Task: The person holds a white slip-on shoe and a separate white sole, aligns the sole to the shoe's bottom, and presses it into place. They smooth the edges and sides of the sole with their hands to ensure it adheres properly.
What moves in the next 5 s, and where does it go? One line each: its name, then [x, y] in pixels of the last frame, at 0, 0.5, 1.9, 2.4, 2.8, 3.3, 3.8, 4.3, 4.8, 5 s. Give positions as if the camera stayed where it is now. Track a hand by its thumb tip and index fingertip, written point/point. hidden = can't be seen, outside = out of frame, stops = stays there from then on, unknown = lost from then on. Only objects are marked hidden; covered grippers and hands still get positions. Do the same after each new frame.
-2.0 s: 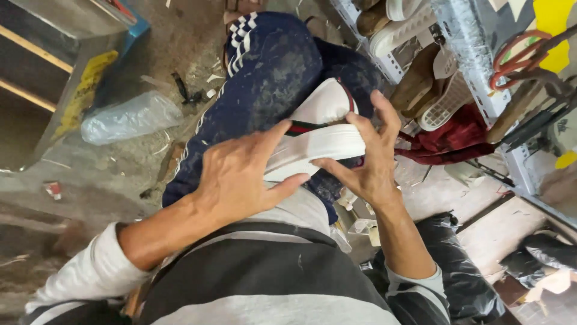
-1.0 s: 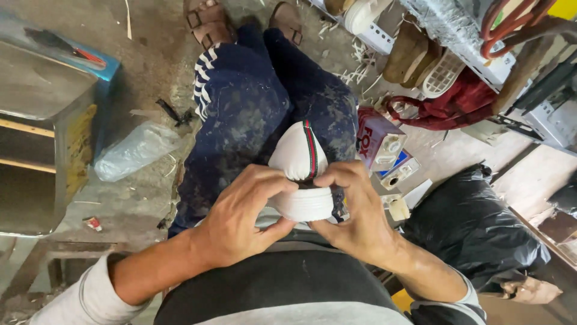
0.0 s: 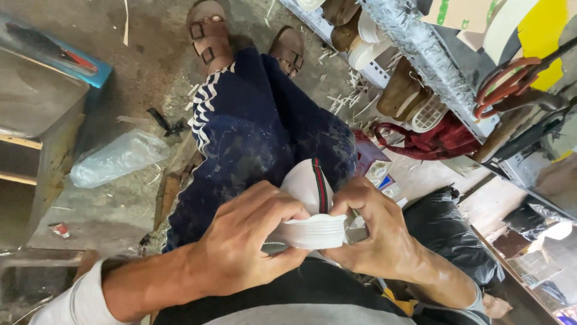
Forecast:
white slip-on shoe with green and red stripe: [307, 188] [311, 172] [313, 323] [275, 242] [269, 242] [283, 230] [297, 211] [307, 227] [292, 237] [291, 239]
white rubber sole: [311, 232] [315, 211] outside [281, 264] [258, 267] [290, 253] [297, 239] [308, 254] [295, 260] [296, 261]
pink paper strip: hidden hidden outside [288, 254] [296, 247] [307, 239] [297, 225] [307, 241] [338, 255] [416, 245]
left hand: [309, 236]/[300, 219] [315, 222]/[298, 196] outside [235, 241]/[237, 244] [250, 250]/[238, 241] [251, 241]/[247, 237] [247, 239]/[242, 221] [282, 246]/[277, 226] [281, 240]/[269, 237] [280, 248]/[268, 239]
right hand: [317, 238]/[337, 211] [319, 220]/[334, 190] [318, 273]/[385, 300] [295, 276]/[305, 244] [261, 264]/[267, 262] [365, 243]/[362, 220] [402, 233]/[407, 216] [385, 242]/[391, 223] [336, 254]/[335, 251] [445, 254]/[428, 243]

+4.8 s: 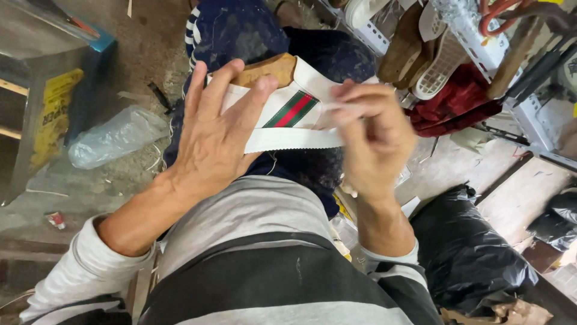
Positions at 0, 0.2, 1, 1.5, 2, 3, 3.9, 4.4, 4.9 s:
white slip-on shoe with green and red stripe: [288, 107] [287, 104] [297, 98] [300, 100] [293, 99] [294, 98] [287, 102] [283, 102] [286, 96]
white rubber sole: [293, 139] [294, 135] [304, 134] [308, 135] [321, 135] [306, 139] [310, 139] [308, 139] [314, 133]
pink paper strip: [343, 110] [435, 89] [340, 75] [335, 84] [338, 82] hidden hidden hidden hidden
left hand: [277, 128]/[259, 85] [276, 132]/[258, 87] [293, 120]/[303, 89] [299, 139]/[304, 96] [308, 114]/[324, 81] [286, 115]/[313, 97] [314, 102]/[322, 92] [331, 150]/[321, 93] [325, 146]/[320, 96]
right hand: [340, 108]/[338, 109] [473, 86]/[450, 78] [323, 136]/[346, 117] [314, 142]/[373, 62] [339, 112]/[351, 104] [457, 57]/[492, 22] [336, 145]/[364, 129] [333, 142]/[365, 119] [377, 157]/[450, 68]

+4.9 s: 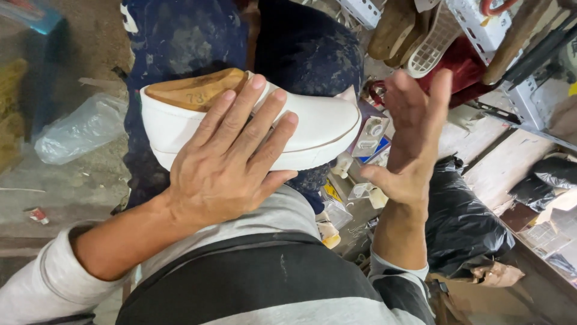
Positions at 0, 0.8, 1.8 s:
white slip-on shoe with green and red stripe: [252, 119] [253, 120] [314, 187]
white rubber sole: [287, 161] [289, 162] [315, 253]
left hand: [299, 177]/[292, 116] [302, 168]/[297, 117] [292, 251]/[289, 196]
right hand: [359, 176]/[442, 79] [314, 159]/[395, 94] [338, 227]/[411, 135]

